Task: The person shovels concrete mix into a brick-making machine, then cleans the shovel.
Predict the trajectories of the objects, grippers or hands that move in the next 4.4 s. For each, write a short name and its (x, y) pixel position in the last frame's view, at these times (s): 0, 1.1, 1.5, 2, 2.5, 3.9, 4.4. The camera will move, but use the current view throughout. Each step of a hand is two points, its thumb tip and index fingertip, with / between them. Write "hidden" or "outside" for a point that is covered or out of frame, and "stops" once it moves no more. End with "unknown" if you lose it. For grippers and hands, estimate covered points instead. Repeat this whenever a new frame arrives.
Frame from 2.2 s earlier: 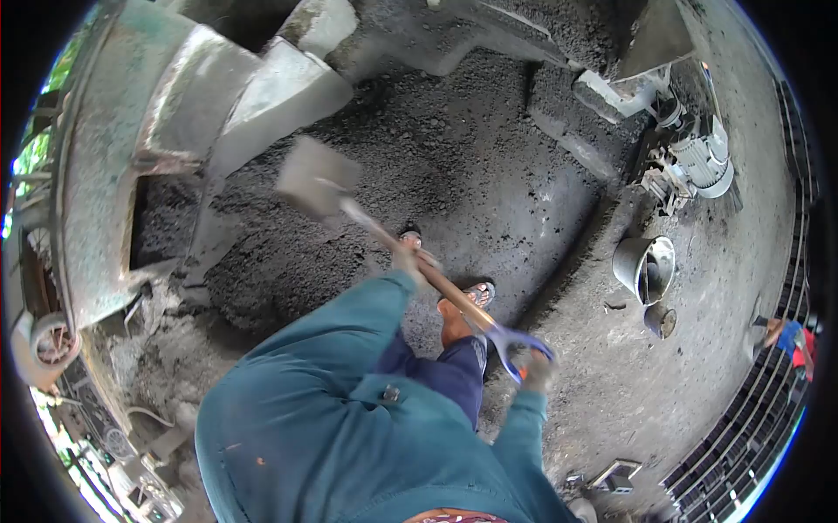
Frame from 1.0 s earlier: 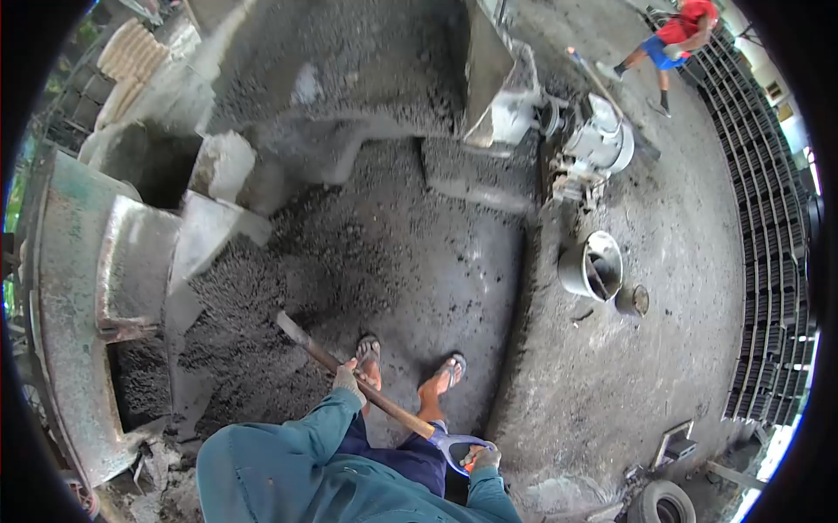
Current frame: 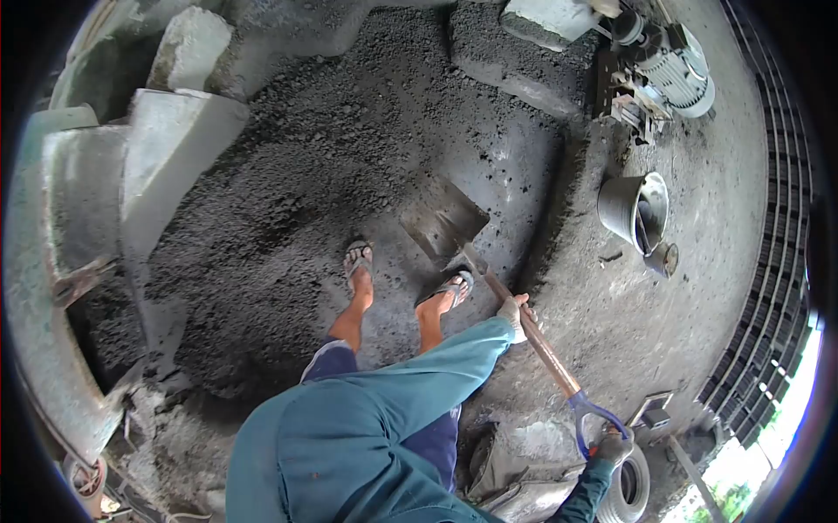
wooden shovel with blue D-grip: (513, 307) (339, 303) hidden (350, 349) (457, 321) hidden (237, 447)
left hand: (523, 292)/(520, 298) (384, 332)/(370, 349) unknown
right hand: (608, 422)/(611, 420) (482, 445)/(479, 443) outside (528, 408)/(533, 401) (592, 391)/(591, 387) outside (470, 460)/(470, 460)

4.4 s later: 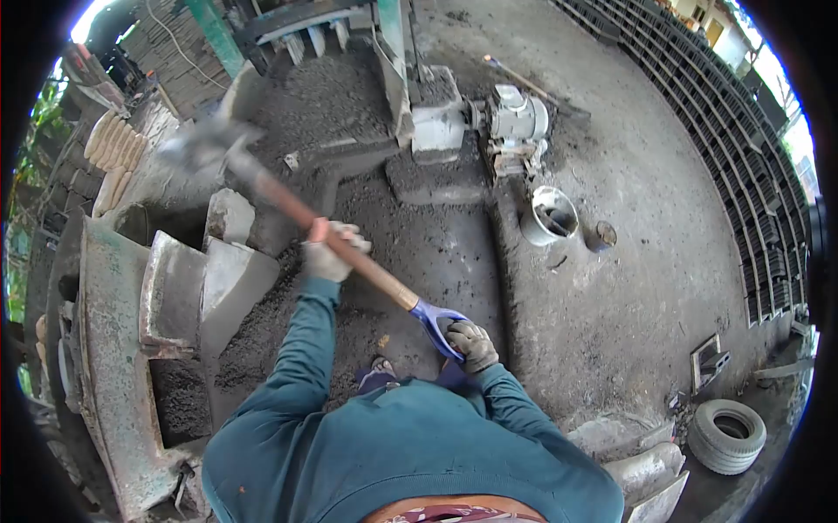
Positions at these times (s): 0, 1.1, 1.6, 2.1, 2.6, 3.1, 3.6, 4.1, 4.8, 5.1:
wooden shovel with blue D-grip: (327, 238) (390, 341) (429, 346) (428, 369) (354, 266) (384, 278) (412, 290) (424, 277) (337, 220) (312, 179)
left hand: (320, 220)/(335, 233) (380, 333)/(391, 338) (438, 334)/(440, 339) (449, 366)/(453, 369) (382, 263)/(384, 273) (195, 423)/(260, 379) (209, 493)/(251, 434) (436, 371)/(460, 281) (357, 212)/(362, 218) (321, 173)/(323, 177)
right hand: (454, 348)/(449, 339) (505, 347)/(506, 340) (517, 372)/(517, 372) (537, 410)/(537, 411) (483, 356)/(485, 353) (417, 312)/(425, 299) (452, 288)/(461, 281) (458, 274)/(464, 265) (377, 225)/(382, 222) (348, 192)/(356, 186)

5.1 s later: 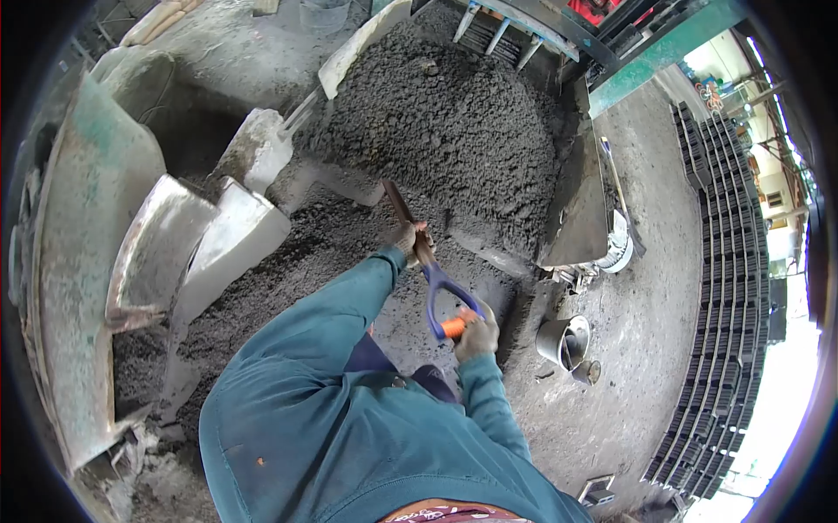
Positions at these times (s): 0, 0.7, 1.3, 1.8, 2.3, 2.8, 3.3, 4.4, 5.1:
wooden shovel with blue D-grip: (415, 235) (442, 306) (443, 400) (399, 332) (415, 267) (403, 324) (394, 422) (406, 460) (434, 468)
left hand: (424, 222)/(424, 228) (449, 302)/(449, 311) (448, 407)/(446, 416) (399, 337)/(394, 343) (306, 295)/(302, 302) (396, 327)/(393, 337) (405, 429)/(409, 433) (406, 429)/(403, 440) (448, 462)/(448, 469)
right hand: (462, 311)/(470, 299) (480, 380)/(493, 364) (468, 492)/(469, 489) (389, 402)/(394, 402) (396, 320)/(392, 322) (392, 402)/(392, 401) outside (450, 518)/(454, 515) outside/(441, 517)

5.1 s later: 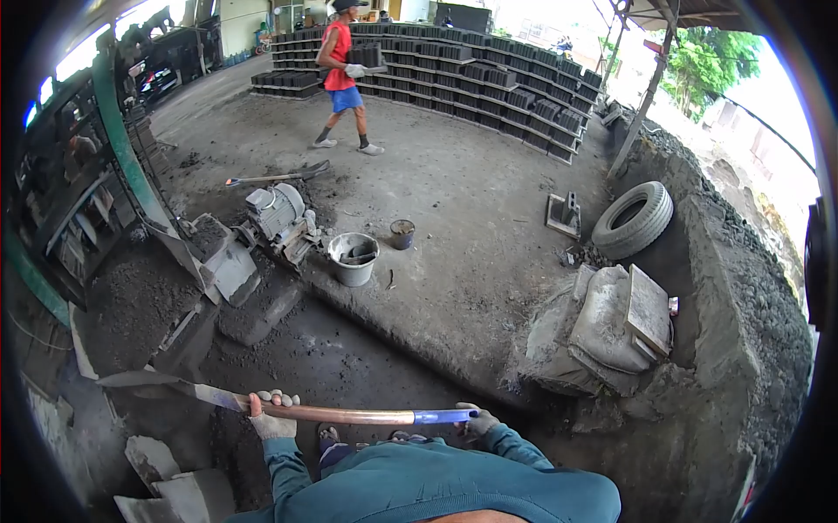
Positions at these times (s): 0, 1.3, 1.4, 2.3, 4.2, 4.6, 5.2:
wooden shovel with blue D-grip: (301, 412) (143, 319) (140, 318) (242, 344) (134, 310) (235, 399) (278, 454)
left hand: (248, 395)/(266, 398) (132, 295)/(134, 303) (128, 291)/(131, 299) (222, 320)/(222, 327) (112, 301)/(121, 304) (198, 389)/(203, 385) (257, 467)/(262, 470)
right hand: (462, 419)/(457, 410) (233, 352)/(235, 360) (223, 341)/(228, 352) (431, 386)/(432, 390) (185, 285)/(179, 281) (410, 370)/(412, 370) (347, 320)/(351, 321)

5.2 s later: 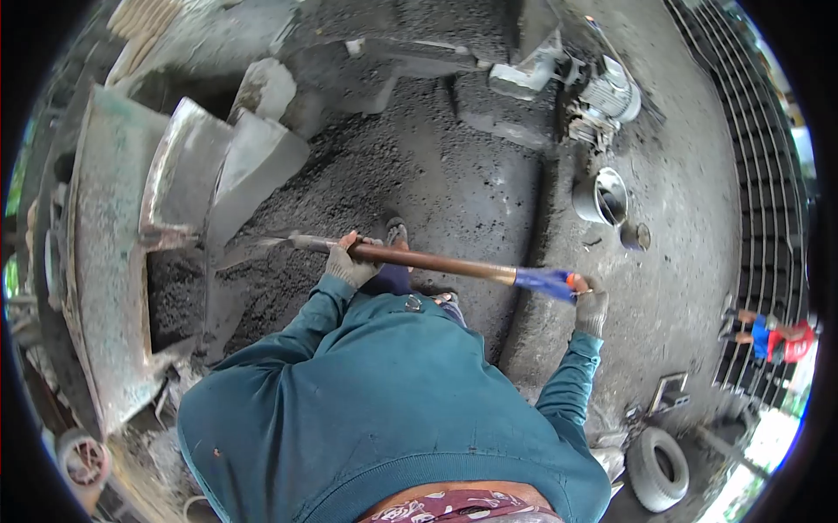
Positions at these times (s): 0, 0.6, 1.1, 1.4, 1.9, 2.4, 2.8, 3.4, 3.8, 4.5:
wooden shovel with blue D-grip: (390, 256) (387, 210) (448, 198) (483, 197) (421, 188) (418, 186) (414, 157) (438, 149) (412, 147) (431, 143)
left hand: (355, 234)/(356, 239) (353, 209)/(354, 215) (456, 186)/(463, 191) (474, 185)/(479, 190) (423, 176)/(423, 180) (455, 163)/(454, 169) (452, 124)/(458, 132) (447, 139)/(449, 142) (418, 138)/(418, 141) (451, 99)/(453, 107)
right hand: (579, 277)/(576, 277) (518, 167)/(523, 165) (571, 234)/(574, 229) (584, 220)/(591, 226) (524, 200)/(524, 202) (551, 234)/(550, 237) (555, 198)/(555, 199) (528, 177)/(532, 176) (501, 174)/(503, 174) (568, 209)/(565, 212)

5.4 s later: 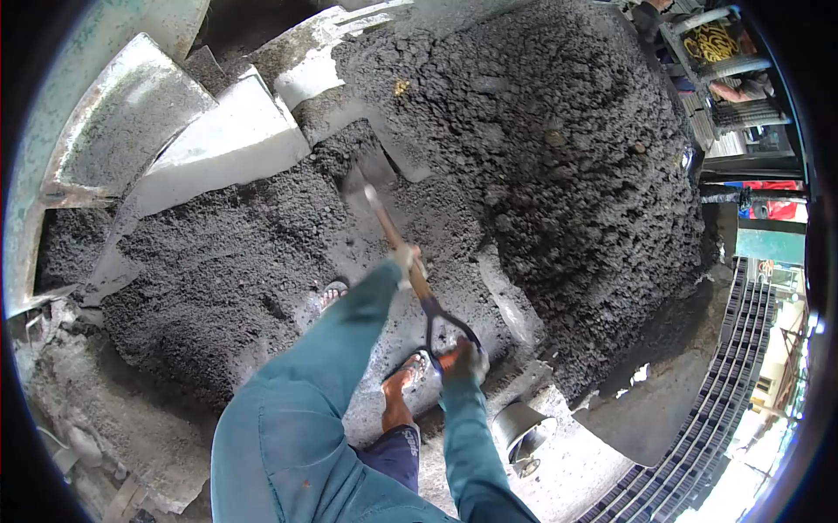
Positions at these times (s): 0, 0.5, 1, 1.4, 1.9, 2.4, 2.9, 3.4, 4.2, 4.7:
wooden shovel with blue D-grip: (406, 259) (415, 296) (373, 287) (363, 336) (360, 435) (347, 445) outside (256, 497) (172, 358) (175, 90)
left hand: (418, 251)/(416, 255) (427, 283)/(428, 298) (383, 276)/(385, 279) (379, 325)/(373, 332) (398, 464)/(391, 464) (381, 486)/(376, 484) (256, 477)/(257, 479) (263, 488)/(274, 494) unknown
right hand: (460, 342)/(459, 345) (519, 409)/(512, 408) (444, 376)/(452, 371) (445, 433)/(453, 427) (429, 509)/(428, 510) (423, 506)/(424, 506) outside outside/(317, 512) (258, 244)/(258, 243) (270, 29)/(269, 33)

